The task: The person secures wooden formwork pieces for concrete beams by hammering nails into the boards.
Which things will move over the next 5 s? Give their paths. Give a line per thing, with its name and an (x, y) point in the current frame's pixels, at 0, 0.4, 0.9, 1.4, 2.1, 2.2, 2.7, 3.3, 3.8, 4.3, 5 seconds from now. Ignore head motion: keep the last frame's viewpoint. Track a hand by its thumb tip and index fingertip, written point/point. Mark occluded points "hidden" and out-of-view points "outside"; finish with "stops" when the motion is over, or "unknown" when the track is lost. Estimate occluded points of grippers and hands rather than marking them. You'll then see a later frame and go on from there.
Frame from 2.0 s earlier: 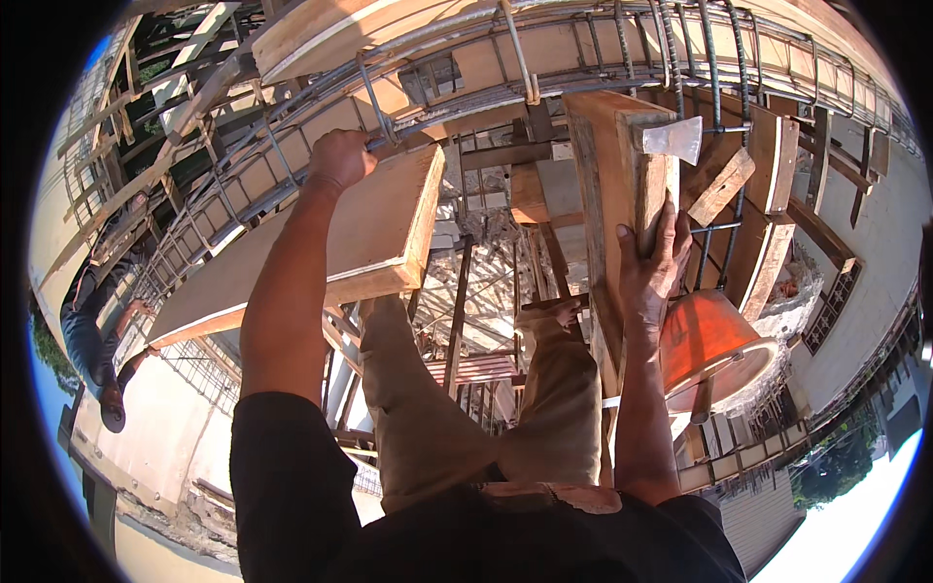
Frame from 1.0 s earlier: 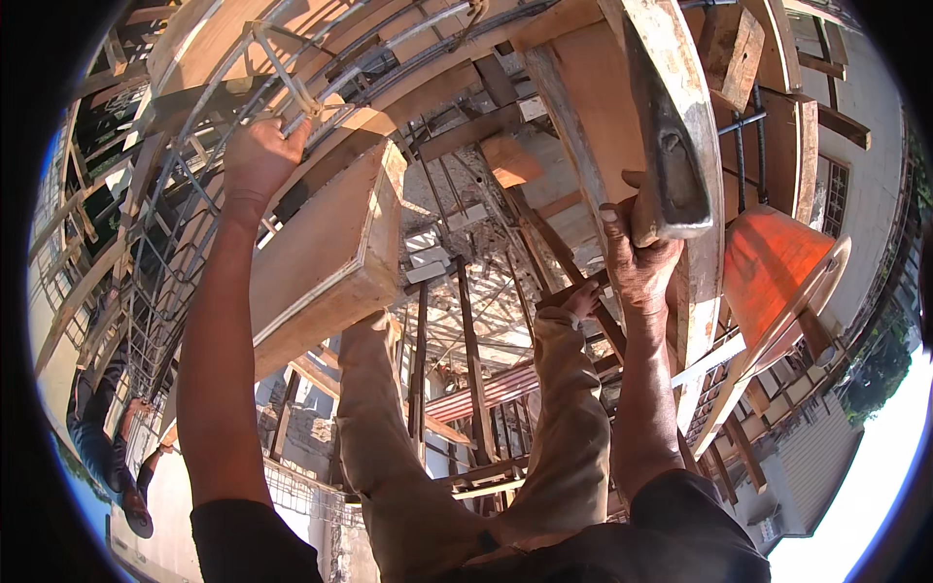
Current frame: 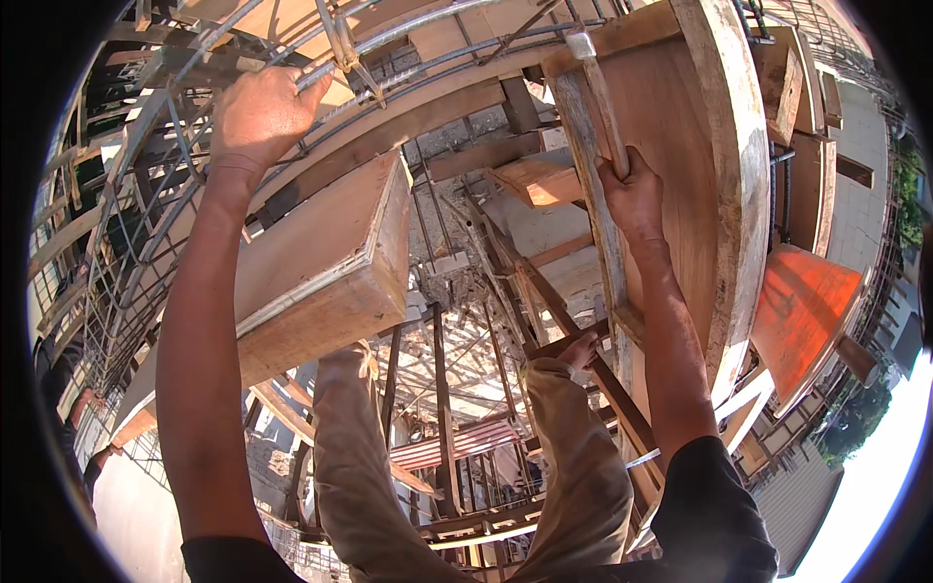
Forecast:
hatchet with wooden handle: (602, 105) (608, 100) (626, 111) (702, 152) (602, 108) (661, 151) (748, 263) (606, 113) (546, 153) (598, 110) (758, 238)
small split wood block: hidden hidden hidden (551, 56) (551, 56) (551, 56) (551, 56) (551, 56) (466, 163) (478, 155) (478, 155)
left hand: (324, 75)/(290, 92) (327, 73)/(294, 85) (315, 74)/(285, 89) (309, 78)/(281, 92) (319, 75)/(289, 86) (312, 82)/(284, 92) (322, 73)/(291, 84) (319, 73)/(291, 76) (316, 73)/(289, 79) (320, 67)/(289, 69) (312, 71)/(282, 80)
right hand: (604, 165)/(615, 165) (607, 154)/(616, 166) (602, 163)/(608, 172) (619, 168)/(625, 182) (595, 160)/(602, 167) (599, 174)/(607, 187) (620, 170)/(624, 173) (596, 157)/(607, 166) (584, 191)/(592, 186) (598, 147)/(604, 155) (616, 152)/(622, 155)

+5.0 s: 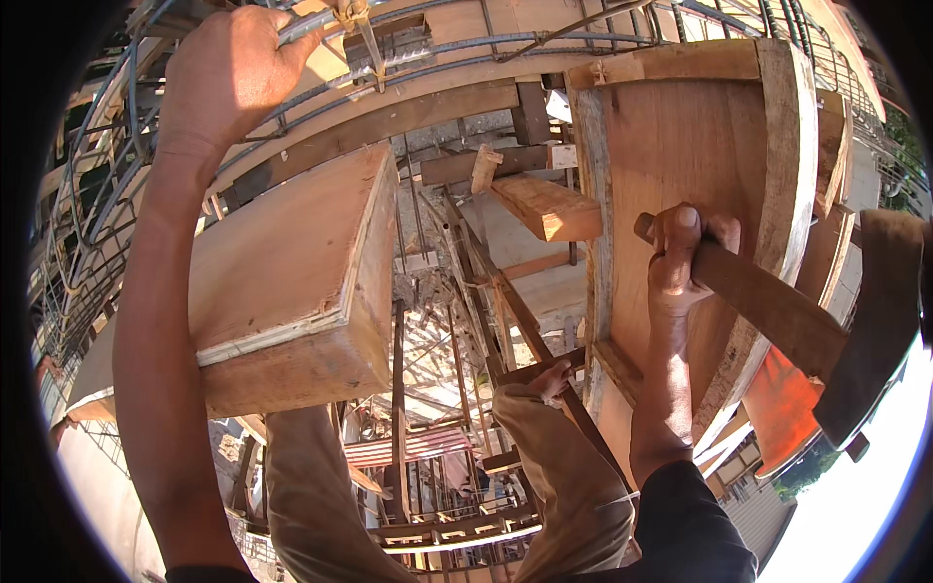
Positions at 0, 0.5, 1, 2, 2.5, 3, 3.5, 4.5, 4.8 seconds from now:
hatchet with wooden handle: (773, 306) (650, 145) (612, 142) (772, 324) (671, 167) (605, 139) (581, 162) (673, 199) (595, 167)
small wood scrap with nail: (586, 74) (586, 74) (586, 74) (586, 74) (586, 74) (476, 97) (305, 147) stops
right hand: (641, 190)/(645, 193) (607, 177)/(614, 194) (602, 192)/(608, 198) (635, 208)/(635, 212) (635, 189)/(635, 200) (595, 190)/(601, 193) (576, 209)/(585, 213) (606, 197)/(610, 197) (590, 216)/(593, 205)

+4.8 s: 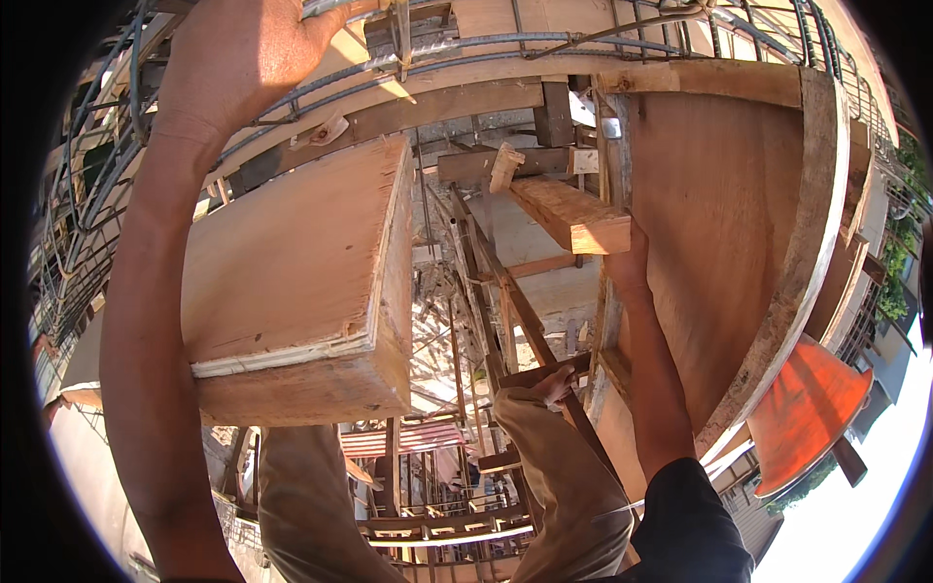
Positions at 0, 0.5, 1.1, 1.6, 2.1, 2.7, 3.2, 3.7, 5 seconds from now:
hatchet with wooden handle: (617, 172) (649, 191) (669, 239) (852, 202) (845, 207) (851, 205) (844, 209) (847, 202) (790, 176)
long timber-framed plywood formwork panel: (277, 284) (277, 284) (277, 284) (277, 284) (277, 284) (277, 284) (277, 284) (277, 284) (192, 286)
small wood scrap with nail: (321, 133) (321, 133) (321, 133) (321, 133) (326, 135) (414, 108) hidden hidden hidden
left hand: (327, 10)/(289, 20) (323, 18)/(283, 25) (332, 28)/(295, 25) (337, 46)/(302, 47) (306, 170)/(312, 151) (425, 166)/(437, 164) (468, 207)/(465, 207) (418, 135)/(420, 132) (110, 367)/(144, 329)
right hand: (608, 222)/(612, 211) (597, 200)/(607, 198) (622, 253)/(629, 265) (808, 222)/(825, 182) (789, 226)/(813, 178) (790, 229)/(815, 184) (790, 232)/(817, 185) (784, 229)/(817, 180) (756, 220)/(801, 168)

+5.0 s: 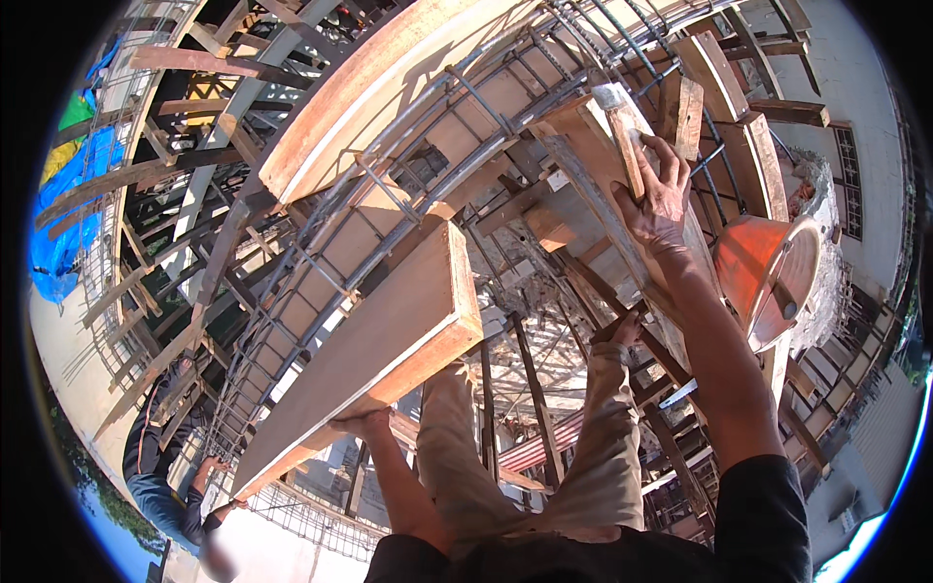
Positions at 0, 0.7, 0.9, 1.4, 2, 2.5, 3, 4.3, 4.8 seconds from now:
hatchet with wooden handle: (627, 149) (613, 146) (607, 149) (601, 148) (632, 158) (636, 162) (640, 156) (621, 158) (622, 176)
long timber-framed plywood formwork panel: (364, 357) (360, 336) (367, 311) (380, 278) (400, 293) (413, 296) (414, 308) (402, 319) (392, 296)
left hand: (324, 419)/(340, 392) (300, 381)/(317, 354) (322, 357)/(350, 336) (348, 306)/(373, 282) (359, 320)/(384, 273) (378, 324)/(402, 290) (385, 331)/(419, 284) (308, 380)/(327, 350) (453, 327)/(412, 282)
right hand: (621, 187)/(628, 141) (614, 186)/(623, 139) (615, 188)/(621, 142) (610, 190)/(620, 139) (625, 190)/(637, 140) (629, 192)/(641, 141) (632, 193)/(644, 139) (627, 194)/(634, 143) (612, 218)/(626, 166)

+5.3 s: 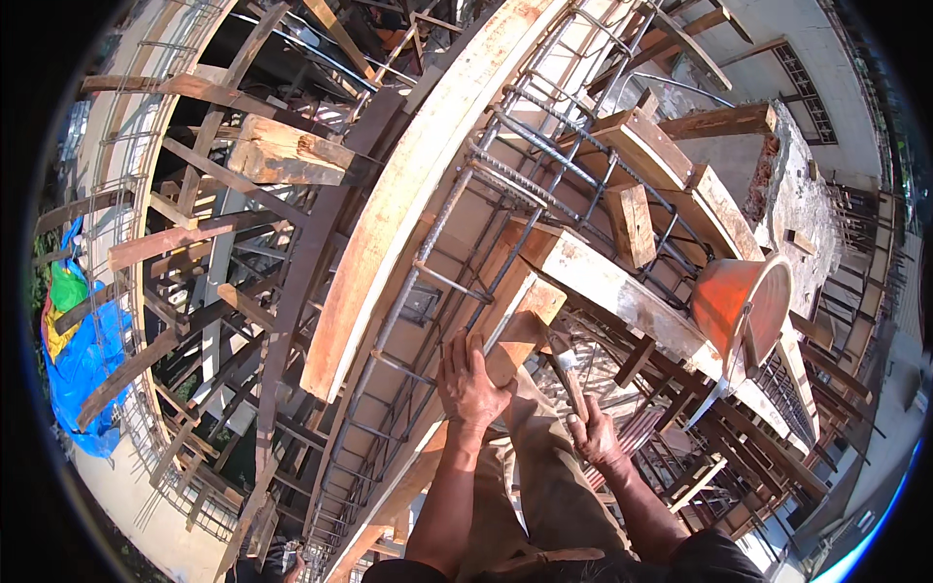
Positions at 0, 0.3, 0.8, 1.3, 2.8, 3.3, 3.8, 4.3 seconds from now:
hatchet with wooden handle: (570, 385) (555, 379) (502, 444) (454, 408) (440, 387) (457, 411) (663, 209) (677, 268)
long timber-framed plywood formwork panel: (449, 408) (457, 401) (465, 458) (443, 427) (454, 402) (491, 430) (515, 451) (515, 451)
ball-peen hammer: (749, 347) (749, 347) (749, 347) (749, 347) (742, 338) (743, 433) (692, 458) (694, 454)
left hand: (510, 380)/(478, 337) (506, 375)/(474, 335) (511, 478)/(509, 435) (447, 393)/(435, 362) (432, 367)/(418, 336) (462, 387)/(442, 367) (674, 209)/(655, 190) (722, 325)/(725, 318)
right hand: (569, 423)/(579, 405) (555, 411)/(567, 396) (527, 487)/(537, 452) (683, 386)/(722, 364) (744, 317)/(727, 298) (714, 463)/(718, 439) (677, 482)/(674, 467) (680, 477)/(677, 461)

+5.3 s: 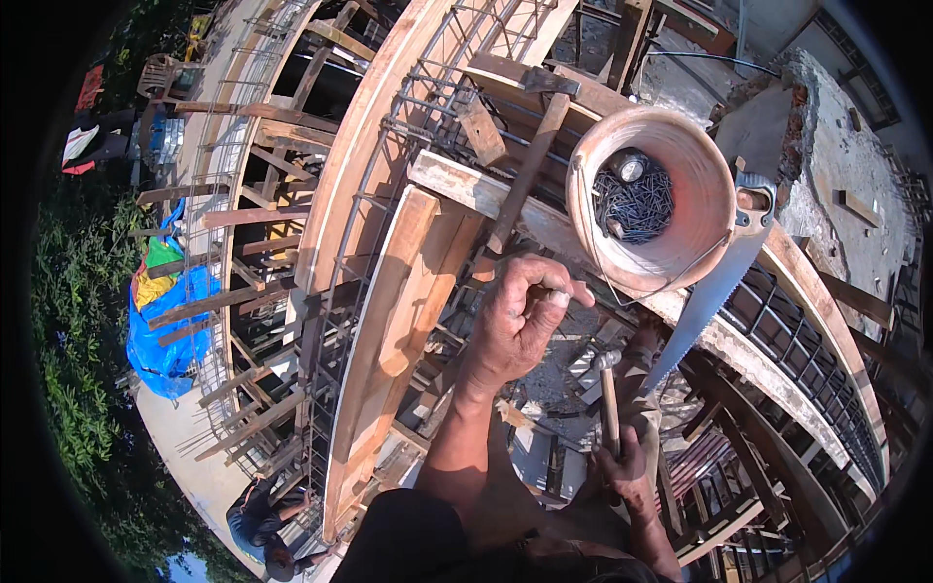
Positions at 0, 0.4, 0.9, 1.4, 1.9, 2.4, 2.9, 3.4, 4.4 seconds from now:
long timber-framed plywood formwork panel: (386, 343) (365, 339) (364, 339) (358, 336) (359, 344) (374, 330) (372, 326) (375, 320) (395, 307)
ball-peen hammer: (609, 408) (522, 229) (515, 342) (546, 309) (485, 265) hidden hidden hidden (538, 254)
left hand: (558, 294)/(553, 282) (415, 264)/(377, 241) (416, 266)/(384, 248) (411, 273)/(379, 252) (415, 277)/(382, 256) (430, 286)/(399, 260) (426, 283)/(395, 256) (427, 282)/(392, 249) (461, 242)/(461, 238)
right hand: (599, 447)/(613, 428) (521, 279)/(534, 263) (513, 360)/(512, 360) (543, 327)/(543, 334) (486, 269)/(480, 277) (491, 249)/(494, 247) (489, 237)/(486, 239) (492, 232)/(487, 234) (554, 287)/(563, 280)

